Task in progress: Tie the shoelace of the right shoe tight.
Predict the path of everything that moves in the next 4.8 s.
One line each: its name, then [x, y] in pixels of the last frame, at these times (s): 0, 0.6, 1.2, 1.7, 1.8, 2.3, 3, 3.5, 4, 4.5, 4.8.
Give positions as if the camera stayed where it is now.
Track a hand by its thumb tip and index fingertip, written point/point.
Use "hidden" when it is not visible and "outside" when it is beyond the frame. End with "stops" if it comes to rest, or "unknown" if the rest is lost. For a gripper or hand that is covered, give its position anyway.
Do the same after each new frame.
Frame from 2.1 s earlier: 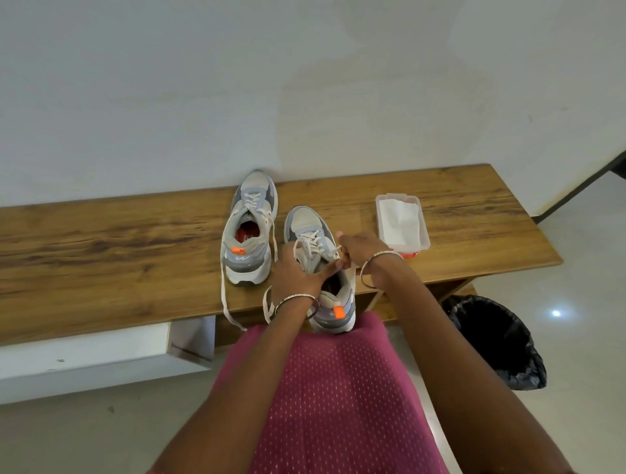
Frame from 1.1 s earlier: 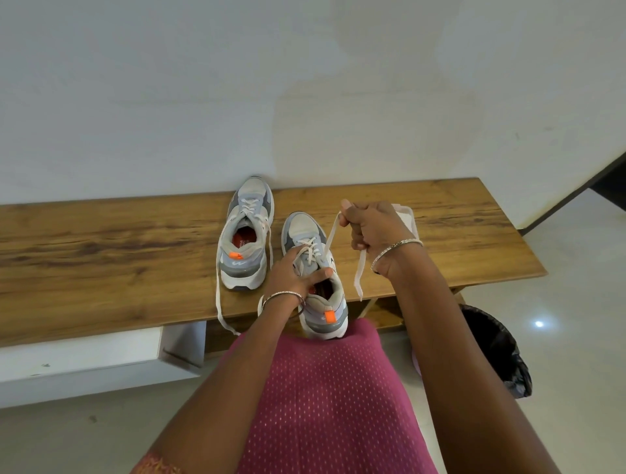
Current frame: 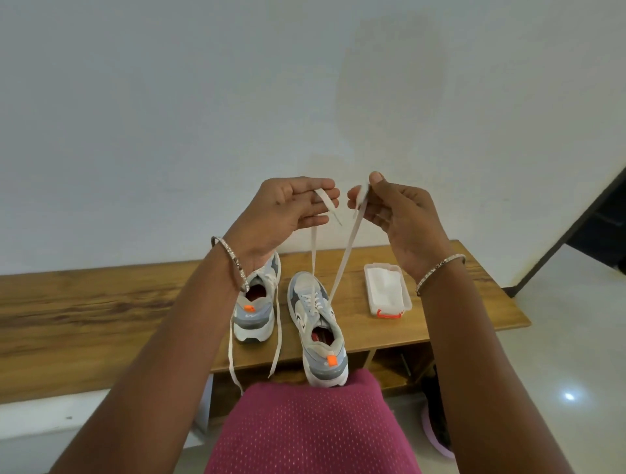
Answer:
left hand: [315, 200]/[330, 189] [322, 188]/[328, 174] [323, 171]/[324, 166] [324, 177]/[329, 171] [325, 182]/[331, 170] [341, 195]/[339, 198] [340, 221]/[345, 218] [316, 221]/[320, 218] [327, 194]/[327, 196] [246, 237]/[246, 222] [262, 276]/[252, 275]
right hand: [375, 177]/[356, 193] [350, 179]/[362, 162] [338, 179]/[335, 175] [351, 179]/[349, 179] [349, 183]/[351, 182] [349, 192]/[338, 203] [338, 210]/[337, 224] [345, 224]/[338, 221] [338, 198]/[325, 216] [444, 234]/[451, 243] [401, 294]/[416, 294]

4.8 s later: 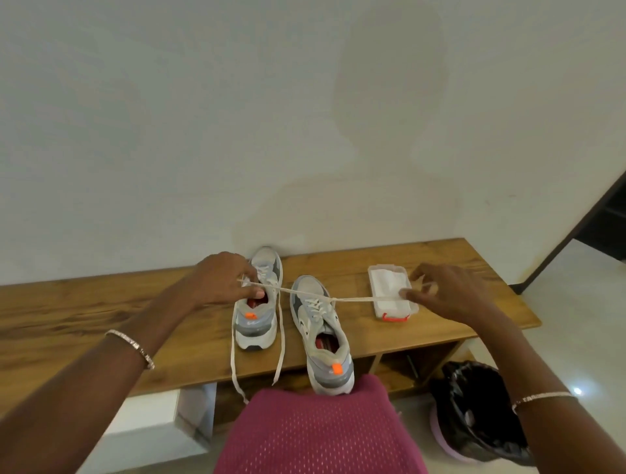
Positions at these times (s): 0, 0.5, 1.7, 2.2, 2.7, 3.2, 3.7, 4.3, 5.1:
left hand: [262, 286]/[252, 285] [294, 245]/[284, 260] [310, 322]/[307, 316] [308, 320]/[309, 316] [307, 322]/[307, 316] [307, 314]/[307, 328] [306, 298]/[316, 306] [322, 312]/[320, 302] [329, 308]/[322, 306]
right hand: [407, 301]/[423, 301] [372, 253]/[368, 270] [371, 326]/[384, 334] [332, 323]/[336, 325] [336, 328]/[341, 326] [339, 317]/[347, 333] [339, 293]/[329, 302] [334, 308]/[328, 300] [333, 303]/[327, 311]

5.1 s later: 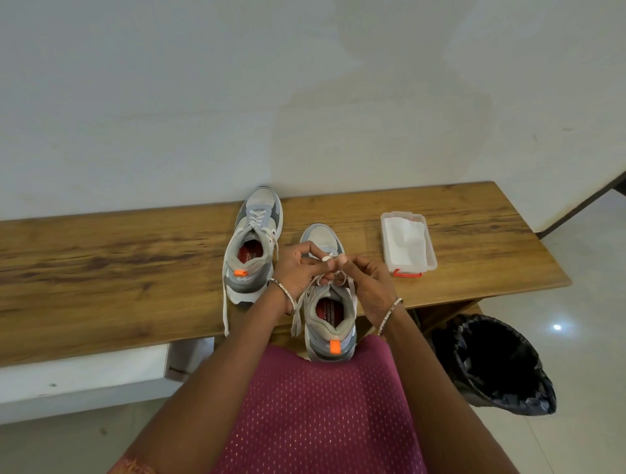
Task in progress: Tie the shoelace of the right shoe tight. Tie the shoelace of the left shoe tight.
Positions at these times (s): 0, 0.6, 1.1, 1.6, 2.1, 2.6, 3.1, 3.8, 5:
grey sneaker with white laces: [329, 294] [329, 294] [326, 294] [326, 292] [327, 291] [327, 292] [327, 280] [313, 235] [313, 235]
grey sneaker with white laces: [252, 244] [252, 244] [252, 244] [252, 244] [252, 244] [252, 244] [252, 244] [252, 244] [270, 280]
left hand: [336, 264]/[327, 261] [318, 273]/[327, 266] [329, 270]/[317, 269] [315, 264]/[310, 268] [296, 272]/[298, 279] [311, 287]/[296, 279] [318, 283]/[324, 276] [304, 251]/[311, 249] [240, 284]/[244, 286]
right hand: [341, 258]/[332, 267] [332, 256]/[334, 257] [337, 280]/[339, 271] [349, 266]/[344, 270] [365, 281]/[364, 283] [357, 284]/[358, 284] [346, 284]/[339, 302] [362, 241]/[361, 239] [293, 287]/[288, 303]

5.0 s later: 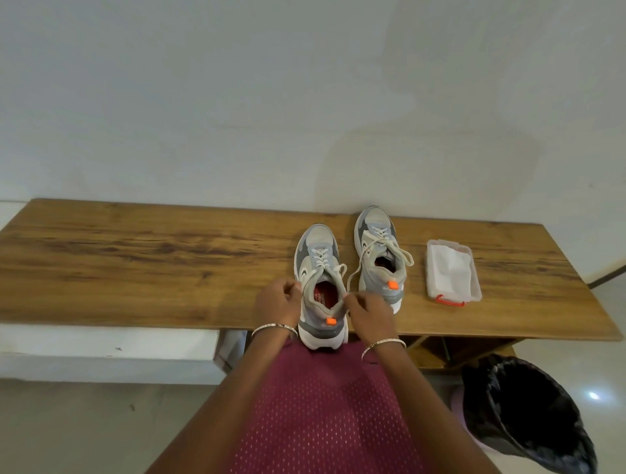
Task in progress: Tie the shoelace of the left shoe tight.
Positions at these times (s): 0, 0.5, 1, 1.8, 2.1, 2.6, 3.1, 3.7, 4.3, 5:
left hand: [297, 284]/[299, 287] [316, 263]/[320, 261] [319, 262]/[315, 262] [334, 284]/[305, 269] [344, 281]/[307, 269] [340, 279]/[322, 266] [341, 278]/[323, 266] [314, 285]/[308, 290] [317, 241]/[304, 249] [323, 226]/[320, 245]
right hand: [346, 294]/[340, 308] [334, 261]/[328, 260] [335, 277]/[336, 269] [341, 276]/[336, 272] [344, 279]/[348, 285] [349, 247]/[354, 250] [343, 245]/[352, 259] [317, 280]/[333, 282] [304, 293]/[331, 291] [306, 293]/[328, 297]

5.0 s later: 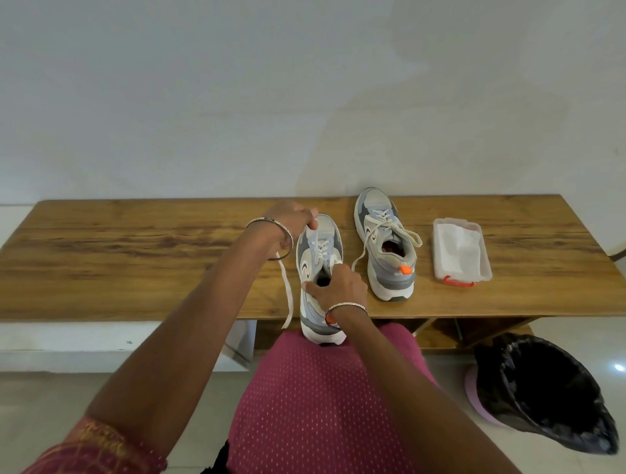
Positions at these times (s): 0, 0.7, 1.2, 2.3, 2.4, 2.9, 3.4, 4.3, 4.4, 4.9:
left hand: [318, 212]/[315, 231] [317, 172]/[307, 205] [293, 101]/[326, 127] [277, 32]/[288, 23] [286, 76]/[300, 72] [317, 165]/[322, 155] [323, 161]/[329, 157] [330, 173]/[330, 172] [331, 174]/[333, 172] [336, 183]/[332, 176]
right hand: [306, 281]/[328, 283] [350, 188]/[346, 219] [369, 131]/[337, 159] [364, 125]/[356, 127] [359, 129]/[354, 127] [345, 159]/[342, 148] [337, 156]/[348, 150] [334, 169]/[341, 164] [334, 171]/[339, 167] [340, 162]/[335, 172]

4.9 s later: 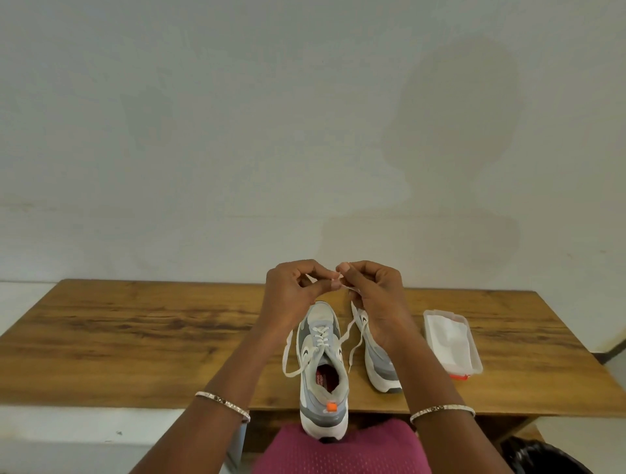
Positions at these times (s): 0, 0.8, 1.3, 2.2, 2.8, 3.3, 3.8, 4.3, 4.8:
left hand: [339, 281]/[336, 275] [329, 271]/[329, 275] [258, 253]/[256, 257] [301, 287]/[290, 304] [312, 349]/[309, 343] [306, 351]/[301, 356] [311, 352]/[309, 356] [314, 350]/[310, 354] [308, 353]/[306, 362]
right hand: [342, 265]/[338, 272] [325, 282]/[324, 294] [436, 262]/[441, 274] [346, 300]/[353, 316] [352, 351]/[366, 356] [368, 346]/[376, 359] [361, 363]/[375, 381] [333, 358]/[341, 362] [345, 360]/[353, 371]

